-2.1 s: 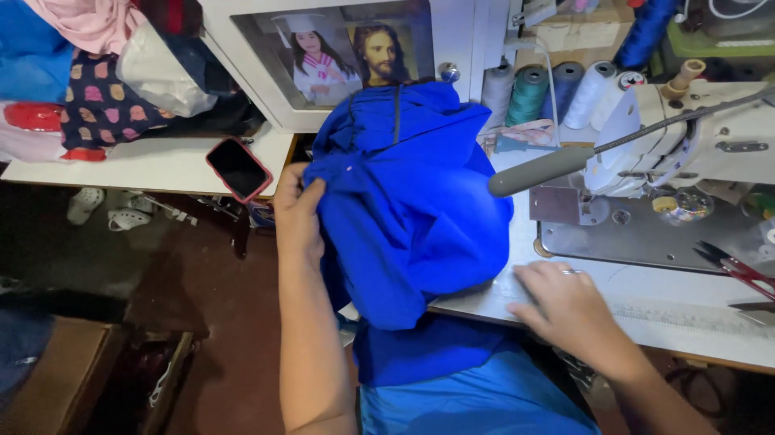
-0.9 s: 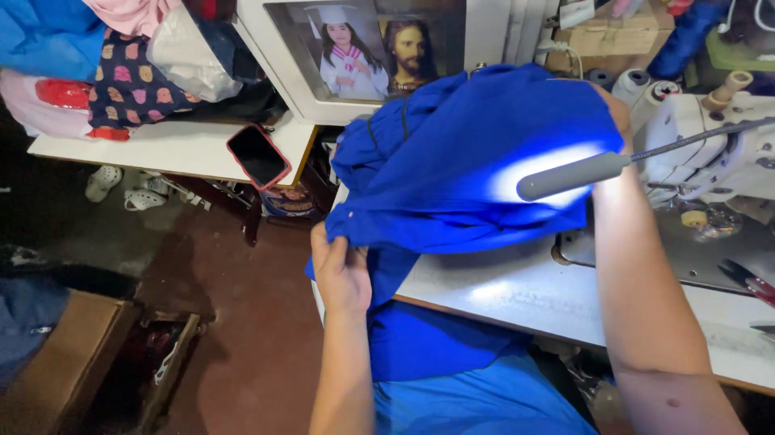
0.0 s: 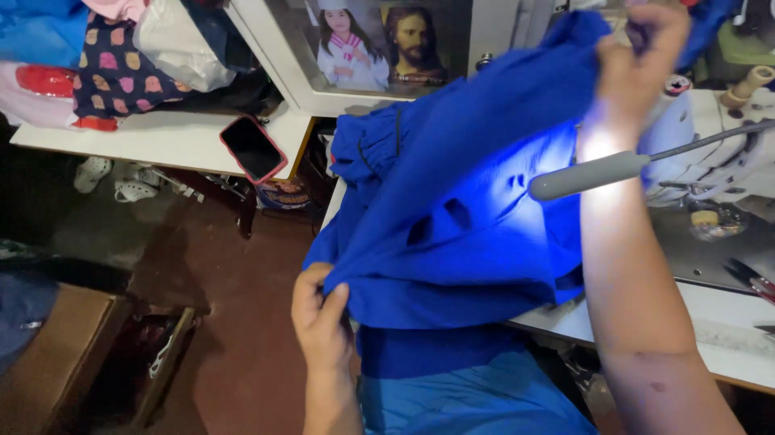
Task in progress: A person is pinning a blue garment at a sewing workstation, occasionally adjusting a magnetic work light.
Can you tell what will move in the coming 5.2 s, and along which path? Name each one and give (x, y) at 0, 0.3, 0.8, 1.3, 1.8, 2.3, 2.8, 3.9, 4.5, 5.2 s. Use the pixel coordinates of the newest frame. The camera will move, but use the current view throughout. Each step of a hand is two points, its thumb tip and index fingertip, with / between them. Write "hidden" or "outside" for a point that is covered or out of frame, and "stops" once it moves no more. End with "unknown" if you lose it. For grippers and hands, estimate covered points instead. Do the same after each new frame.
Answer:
royal blue garment: (454, 199) (449, 220) (448, 223) (453, 223) (446, 223) (449, 217) (448, 220) (448, 222) (449, 224) (459, 219)
left hand: (342, 284)/(338, 279) (378, 277)/(376, 268) (387, 276)/(374, 261) (391, 280)/(374, 255) (394, 279)/(379, 250) (400, 280)/(385, 253) (407, 282)/(393, 256) (416, 297)/(421, 261) (432, 296)/(442, 254) (465, 269)/(466, 248)
right hand: (605, 47)/(635, 17) (522, 111)/(520, 88) (459, 145)/(457, 129) (470, 234)/(465, 210) (454, 168)/(450, 135) (440, 269)/(439, 256) (447, 247)/(445, 246) (465, 234)/(470, 236) (496, 230)/(495, 229) (547, 226)/(547, 220)

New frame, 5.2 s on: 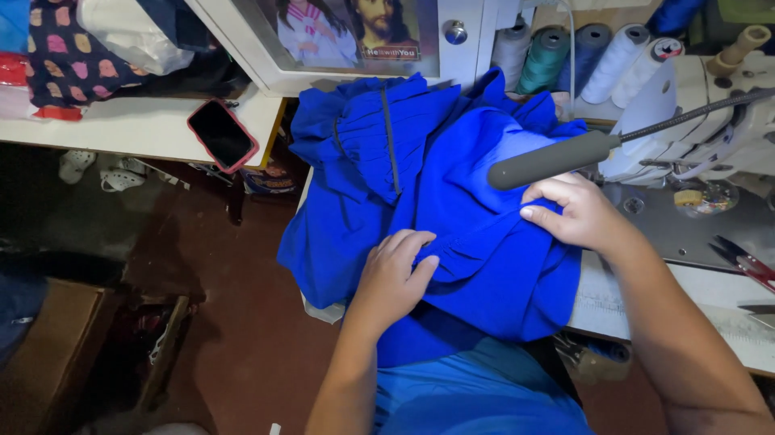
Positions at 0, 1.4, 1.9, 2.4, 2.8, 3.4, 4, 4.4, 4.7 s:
left hand: (434, 259)/(436, 237) (438, 245)/(449, 224) (445, 266)/(455, 223) (440, 271)/(454, 230) (436, 271)/(441, 233) (415, 253)/(424, 237) (472, 249)/(463, 235) (464, 242)/(460, 239) (460, 239)/(454, 239)
right hand: (524, 210)/(524, 203) (466, 242)/(472, 233) (467, 241)/(473, 228) (479, 244)/(484, 233) (480, 238)/(488, 231) (477, 238)/(487, 233) (477, 241)/(492, 236) (484, 239)/(486, 227) (490, 232)/(492, 221)

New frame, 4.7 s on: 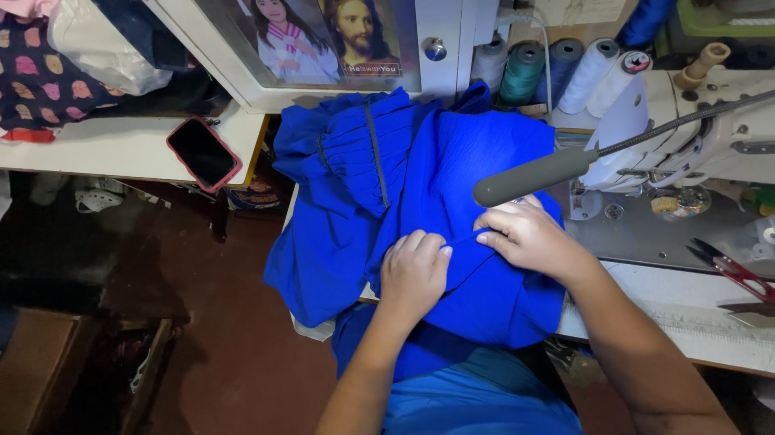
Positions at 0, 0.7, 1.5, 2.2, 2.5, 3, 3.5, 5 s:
left hand: (447, 249)/(441, 249) (453, 246)/(439, 242) (473, 248)/(455, 227) (458, 237)/(457, 232) stops
right hand: (477, 241)/(478, 230) (477, 235)/(480, 229) (477, 232)/(481, 228) (479, 233)/(481, 228) (485, 234)/(482, 217) (709, 204)/(698, 201) (674, 186)/(689, 200) (634, 212)/(643, 213)

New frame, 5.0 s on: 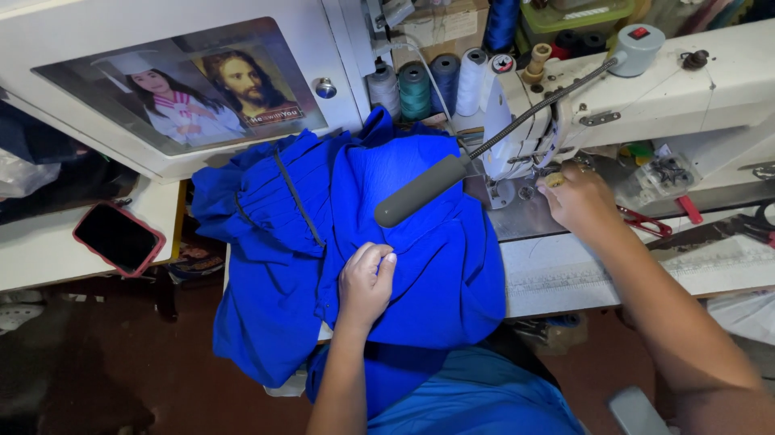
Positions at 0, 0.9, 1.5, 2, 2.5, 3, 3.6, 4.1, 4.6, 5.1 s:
small sewing pin: hidden hidden (437, 267) (400, 261) (398, 254) (395, 261) (396, 271) (397, 270) (395, 275) (398, 276)
left hand: (391, 254)/(393, 253) (387, 256)/(391, 257) (387, 255)/(387, 255) (387, 257)/(389, 258) (385, 256)/(385, 258) (387, 263)/(386, 266) (388, 273)/(396, 268) (380, 275)/(377, 256) (382, 273)/(380, 258) (392, 276)/(382, 258)
right hand: (542, 189)/(550, 187) (588, 155)/(583, 143) (444, 259)/(452, 259) (402, 258)/(417, 249) (407, 249)/(409, 243) (398, 257)/(409, 253) (395, 274)/(410, 268) (395, 266)/(418, 259) (394, 273)/(414, 263) (397, 278)/(412, 272)

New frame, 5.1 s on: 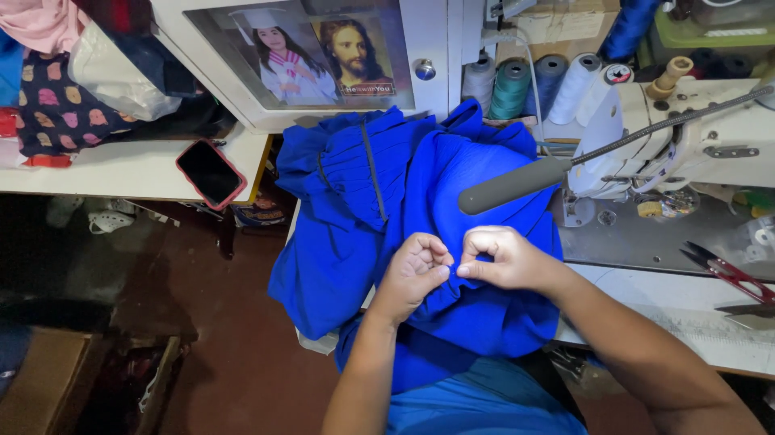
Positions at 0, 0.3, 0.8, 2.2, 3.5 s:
royal blue garment: (417, 224) (417, 224) (418, 227) (403, 239) (428, 199)
left hand: (449, 269)/(443, 249) (438, 267)/(428, 248) (443, 282)/(438, 261) (353, 307)/(353, 308) (345, 118)/(355, 113)
right hand: (455, 272)/(472, 270) (458, 276)/(459, 274) (456, 287)/(464, 289) (421, 151)/(417, 143) (524, 164)/(526, 134)

